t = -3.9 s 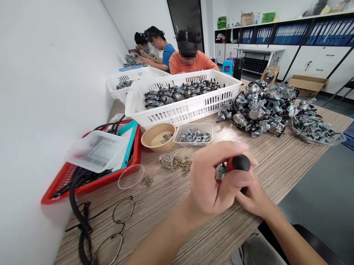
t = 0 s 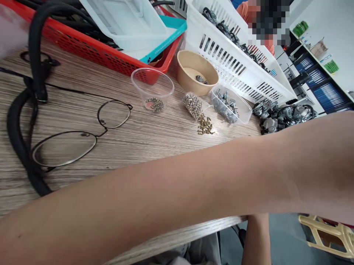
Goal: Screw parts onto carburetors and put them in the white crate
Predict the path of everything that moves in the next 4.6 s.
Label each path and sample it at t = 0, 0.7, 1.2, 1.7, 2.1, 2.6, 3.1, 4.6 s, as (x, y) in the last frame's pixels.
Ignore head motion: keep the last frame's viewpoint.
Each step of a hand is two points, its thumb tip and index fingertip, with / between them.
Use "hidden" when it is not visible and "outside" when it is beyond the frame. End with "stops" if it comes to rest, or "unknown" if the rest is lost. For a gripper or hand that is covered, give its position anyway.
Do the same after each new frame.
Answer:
metal carburetor with black lever: hidden hidden (240, 175) (240, 174) (242, 176) (246, 183) (242, 178) (248, 188)

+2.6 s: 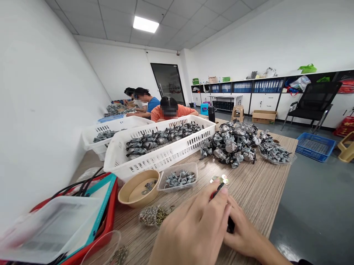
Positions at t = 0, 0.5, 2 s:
left hand: (219, 203)/(225, 191) (208, 197)/(209, 188) (218, 214)/(221, 218)

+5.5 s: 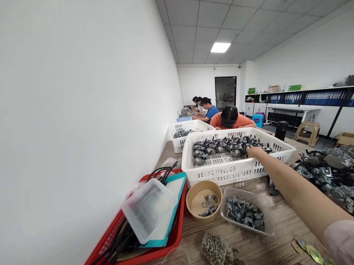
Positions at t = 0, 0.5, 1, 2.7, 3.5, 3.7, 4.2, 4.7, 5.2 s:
metal carburetor with black lever: hidden (240, 149) (336, 182) hidden hidden hidden hidden outside outside
small gray metal bracket: hidden hidden hidden hidden (260, 207) (278, 225) outside outside outside
right hand: (244, 154)/(246, 150) (242, 150)/(243, 144) (321, 188)/(327, 159) (248, 207)/(247, 198) (257, 206)/(255, 198) (276, 223)/(267, 210) outside outside outside

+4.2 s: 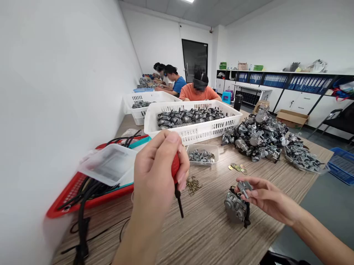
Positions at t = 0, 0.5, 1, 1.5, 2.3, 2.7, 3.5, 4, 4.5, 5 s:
red-handled screwdriver: (176, 171) (177, 170) (171, 170) (166, 168) (192, 163) (191, 164) (200, 179) (208, 176) (198, 178) (185, 175)
metal carburetor with black lever: (237, 208) (237, 207) (237, 207) (240, 216) (242, 218) (242, 218) (242, 218) (242, 219) (239, 216) (238, 216)
small gray metal bracket: (244, 188) (240, 192) (242, 208) (244, 229) (245, 230) (245, 230) (245, 228) (244, 228) stops
left hand: (181, 128)/(179, 158) (184, 129)/(181, 159) (183, 126)/(177, 158) (176, 124)/(171, 158) (191, 143)/(196, 157) (188, 144)/(193, 157) (195, 154)/(200, 180) (205, 156)/(211, 176) (193, 155)/(200, 180) (186, 145)/(189, 177)
right hand: (249, 192)/(238, 179) (235, 190)/(236, 190) (228, 201)/(227, 194) (239, 230)/(231, 216) (265, 230)/(261, 208) (265, 228)/(261, 208) (250, 246)/(241, 206) (252, 246)/(242, 208) (244, 218)/(243, 217) (247, 210)/(240, 213)

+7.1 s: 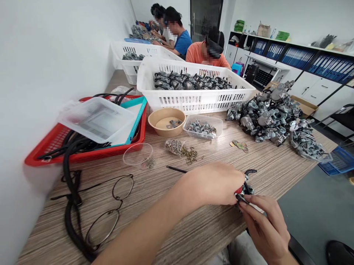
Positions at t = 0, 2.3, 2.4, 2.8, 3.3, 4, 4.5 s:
red-handled screwdriver: (184, 172) hidden hidden (215, 216) (228, 204) (230, 206) (232, 206)
right hand: (246, 204)/(239, 205) (240, 203)/(236, 186) stops

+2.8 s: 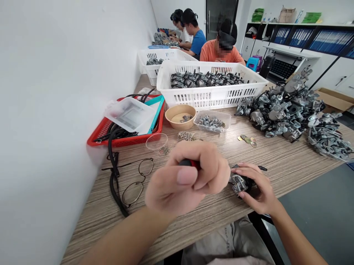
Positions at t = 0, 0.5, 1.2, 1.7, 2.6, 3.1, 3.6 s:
red-handled screwdriver: (192, 164) (207, 165) (207, 165) (209, 165) (209, 166) (205, 164) (206, 165)
left hand: (226, 171)/(190, 185) (230, 175)/(203, 188) (247, 176)/(203, 188) (252, 176)/(206, 188) (246, 162)/(204, 187) (240, 168)/(201, 186) (243, 173)/(202, 186)

